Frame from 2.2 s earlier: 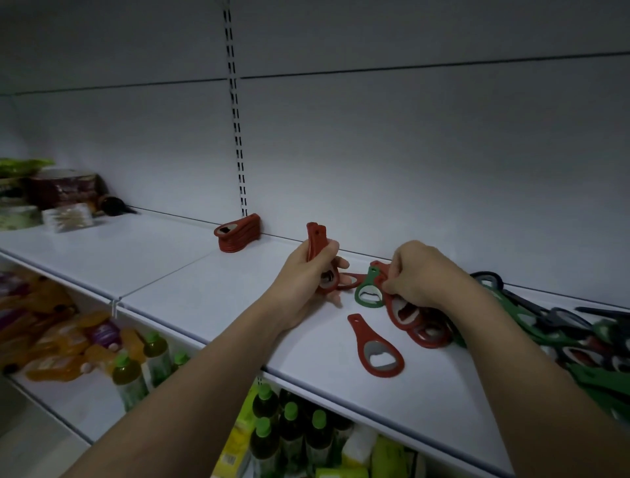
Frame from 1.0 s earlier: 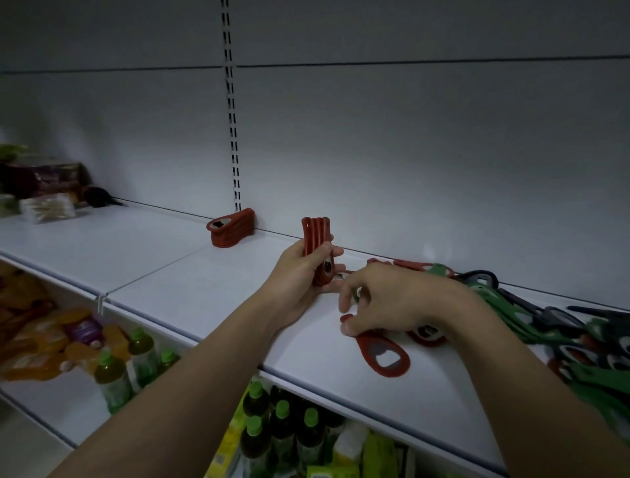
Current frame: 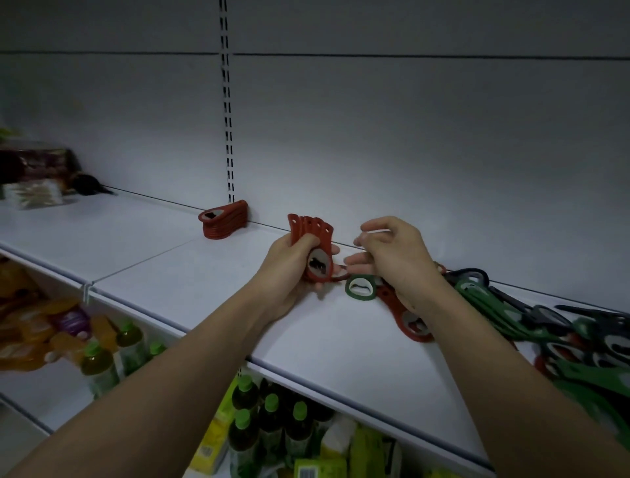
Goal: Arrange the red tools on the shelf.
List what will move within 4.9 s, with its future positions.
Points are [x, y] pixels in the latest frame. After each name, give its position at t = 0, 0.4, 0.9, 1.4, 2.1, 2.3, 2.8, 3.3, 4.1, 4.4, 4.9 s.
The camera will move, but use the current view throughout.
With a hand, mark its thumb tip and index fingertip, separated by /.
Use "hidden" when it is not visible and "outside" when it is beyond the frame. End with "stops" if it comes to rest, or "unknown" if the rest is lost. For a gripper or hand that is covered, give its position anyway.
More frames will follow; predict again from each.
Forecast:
first stack of red bottle openers: [313, 246] [284, 239] [284, 238] [280, 234] [300, 243] [298, 240] [316, 244] [337, 228] [335, 230] [336, 229] [341, 230]
red bottle opener: [341, 275] [327, 270] [323, 278] [318, 286] [307, 239] [307, 240] hidden hidden hidden hidden hidden
red bottle opener: [408, 261] [408, 261] [408, 261] [408, 261] [408, 261] [408, 261] [408, 261] [419, 263] [351, 232] hidden hidden
red bottle opener: hidden hidden hidden hidden hidden hidden [388, 263] [388, 263] [388, 263] [389, 260] [402, 201]
left hand: [318, 240]/[331, 242] [309, 242]/[302, 231] [307, 245]/[300, 232] [304, 246]/[297, 232] [313, 216]/[329, 236] [325, 245]/[323, 233] [345, 253]/[337, 240] [352, 206]/[355, 217] [348, 210]/[355, 220] [361, 231]/[356, 225] [366, 230]/[363, 228]
right hand: [363, 238]/[359, 229] [314, 276]/[324, 271] [327, 273]/[324, 279] [323, 285]/[331, 292] [311, 252]/[309, 255] [339, 227]/[331, 234] [418, 240]/[408, 241] [421, 263]/[422, 263] [386, 248]/[384, 241] [390, 270]/[398, 267] [397, 216]/[403, 203]

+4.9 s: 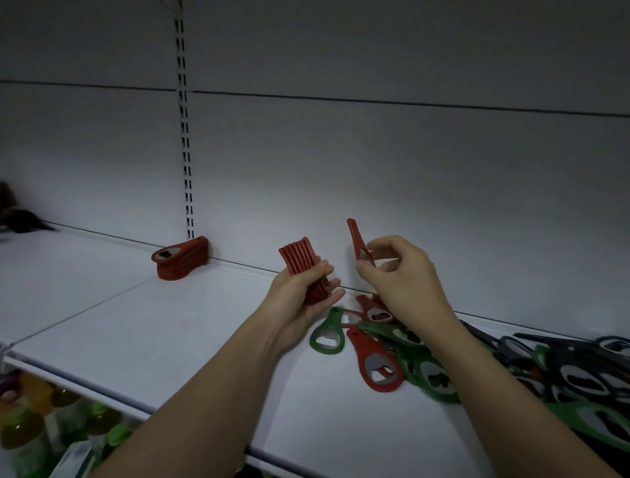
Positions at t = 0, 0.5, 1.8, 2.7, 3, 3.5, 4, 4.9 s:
first stack of red bottle openers: [305, 268] [317, 273] [314, 273] [309, 265] [339, 271] [343, 267] [358, 269] [220, 277]
red bottle opener: [360, 246] [330, 275] hidden hidden hidden hidden hidden hidden
red bottle opener: [374, 309] [374, 309] [335, 269] [323, 263] hidden hidden hidden hidden
red bottle opener: hidden hidden hidden [386, 264] [358, 268] hidden hidden hidden
left hand: [330, 268]/[327, 264] [328, 260]/[339, 267] [337, 263]/[340, 266] [337, 270]/[333, 255] [365, 278]/[364, 258] [369, 292]/[357, 267] [375, 299]/[366, 268] [234, 315]/[223, 289]
right hand: [359, 254]/[364, 240] [361, 265]/[352, 265] [348, 272]/[338, 273] [382, 251]/[383, 233] [360, 260]/[352, 243] [352, 257]/[349, 236] [344, 259]/[341, 225] [267, 230]/[266, 242]

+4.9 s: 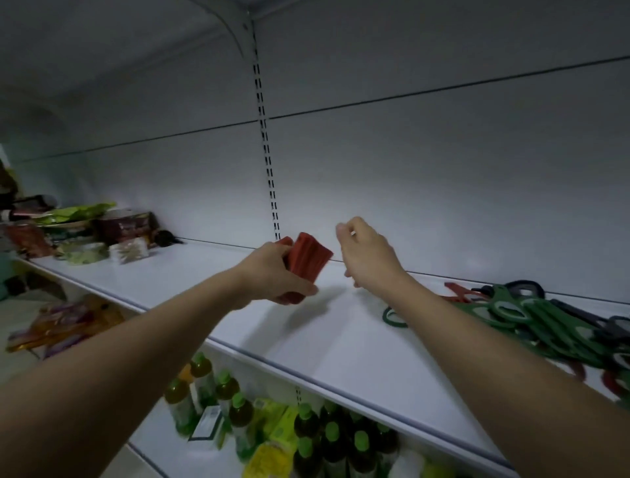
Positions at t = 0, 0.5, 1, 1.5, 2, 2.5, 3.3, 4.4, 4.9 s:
first stack of red bottle openers: [305, 264] [296, 253] [302, 259] stops
second stack of red bottle openers: hidden hidden hidden hidden hidden hidden hidden [458, 250] [420, 255]
left hand: [318, 295]/[308, 275] [299, 276]/[287, 257] [301, 276]/[291, 256] [304, 275]/[298, 260] [321, 242]/[308, 228] [526, 324]/[486, 277] [434, 256]/[426, 243] [442, 236]/[457, 247] [424, 239]/[433, 235]
right hand: [339, 223]/[339, 235] [313, 286]/[309, 279] [313, 286]/[308, 277] [313, 286]/[309, 277] [339, 250]/[336, 240] [588, 342]/[580, 299] [560, 280]/[543, 283] [443, 265]/[453, 233] [442, 310]/[446, 299]

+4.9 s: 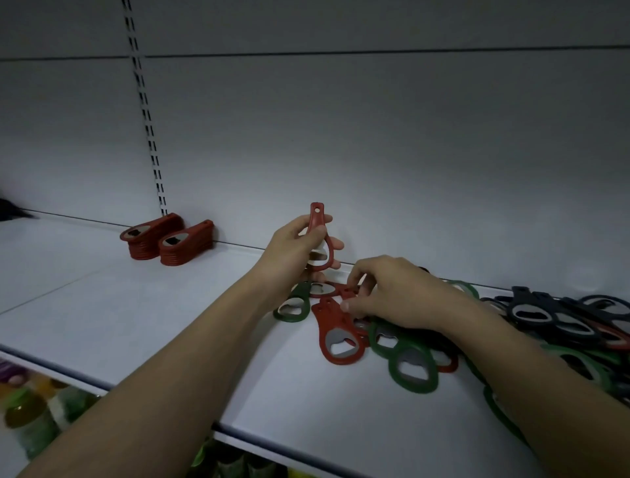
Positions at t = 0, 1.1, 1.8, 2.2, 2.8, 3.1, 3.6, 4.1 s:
second stack of red bottle openers: [319, 239] [315, 235] [308, 230] [335, 243] [311, 240] [301, 236] [311, 239] [342, 260]
red bottle opener: [348, 291] [322, 232] [314, 228] hidden hidden hidden hidden hidden
red bottle opener: [326, 290] [326, 290] [362, 264] [361, 249] [312, 247] [303, 241] hidden hidden
red bottle opener: [338, 334] [338, 334] [338, 334] [338, 334] [338, 334] [337, 336] [359, 305] [346, 269]
left hand: [323, 222]/[333, 218] [324, 218]/[329, 219] [308, 211]/[325, 219] [340, 223]/[359, 242] [324, 219]/[334, 232] [294, 210]/[316, 226] [309, 223]/[328, 229] [361, 244]/[372, 256]
right hand: [336, 300]/[343, 288] [350, 282]/[349, 269] [383, 241]/[378, 233] [386, 221]/[381, 211] [351, 262]/[346, 269] [313, 322]/[308, 285] [333, 280]/[342, 257] [363, 236]/[365, 222]

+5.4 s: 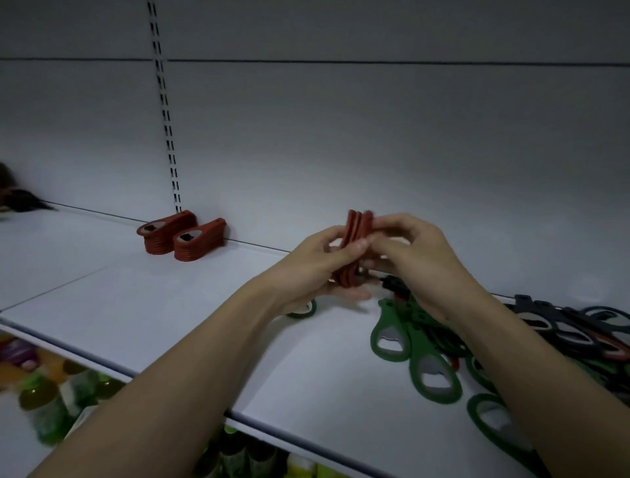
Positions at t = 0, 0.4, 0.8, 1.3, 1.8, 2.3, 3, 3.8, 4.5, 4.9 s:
second stack of red bottle openers: [352, 248] [347, 251] [357, 274] [324, 257] [349, 264] [330, 245] [366, 288] [342, 254] [360, 277] [367, 265]
red bottle opener: [364, 246] [351, 247] [357, 276] hidden hidden hidden hidden hidden hidden hidden
red bottle opener: hidden hidden hidden [433, 349] [433, 349] [418, 341] [387, 295] [348, 256] hidden hidden
red bottle opener: hidden hidden hidden [395, 317] [395, 317] [395, 317] [395, 317] [393, 325] [397, 279] [381, 262]
green bottle opener: [390, 334] [390, 334] [382, 337] [358, 339] stops
green bottle opener: [432, 369] [432, 369] [404, 354] [346, 341] stops
left hand: [364, 242]/[370, 237] [365, 242]/[367, 246] [387, 288]/[379, 274] [346, 272]/[339, 258] [376, 273]/[371, 264] [355, 244]/[348, 242] [389, 268]/[407, 282] [351, 230]/[368, 259] [381, 254]/[394, 277] [376, 252]/[395, 276]
right hand: [369, 236]/[365, 223] [419, 167]/[406, 156] [399, 346]/[383, 308] [439, 336]/[442, 328] [418, 250]/[402, 251] [413, 314]/[417, 313] [392, 285]/[391, 275] [402, 318]/[375, 308] [408, 267]/[404, 262] [461, 320]/[449, 296]

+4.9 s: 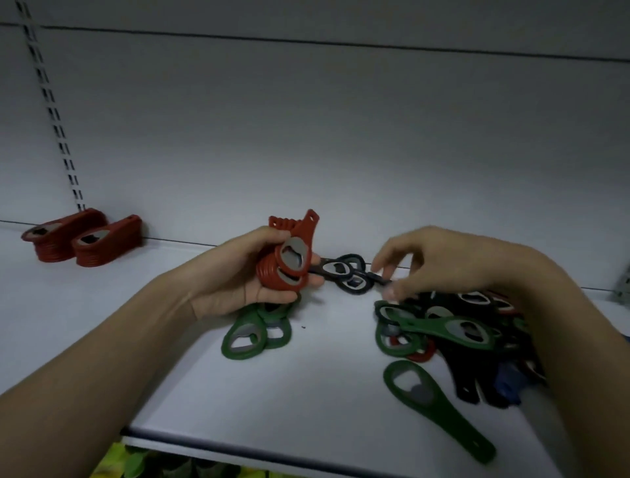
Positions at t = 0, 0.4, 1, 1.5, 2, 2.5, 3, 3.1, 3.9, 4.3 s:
second stack of red bottle openers: [288, 252] [331, 212] [356, 263] [332, 255] [359, 231] [286, 202] [290, 198] [288, 196] [416, 212] [437, 224]
red bottle opener: [297, 247] [342, 202] hidden hidden hidden hidden hidden hidden hidden hidden
red bottle opener: [418, 350] [418, 350] [406, 307] [423, 303] [425, 219] [308, 192] [291, 182] [286, 179] hidden hidden
green bottle opener: [453, 330] [373, 307] [337, 326] [337, 326] [337, 326] [337, 326] [337, 326] [337, 326] [337, 326] hidden
black bottle opener: hidden hidden hidden hidden hidden [385, 274] [351, 256] [345, 238] hidden hidden
left hand: [295, 237]/[318, 260] [336, 195]/[362, 206] [370, 263]/[377, 256] [341, 251]/[351, 257] [382, 226]/[387, 223] [311, 194]/[301, 187] [311, 189]/[304, 181] [309, 188]/[303, 180] [456, 207]/[447, 201] [469, 222]/[460, 211]
right hand: [379, 296]/[370, 275] [340, 277]/[331, 264] [388, 299]/[373, 296] [395, 298]/[392, 282] [408, 229]/[404, 233] [371, 242]/[372, 245] [374, 258]/[366, 250] [373, 235]/[370, 234] [516, 286]/[512, 296] [462, 278]/[463, 278]

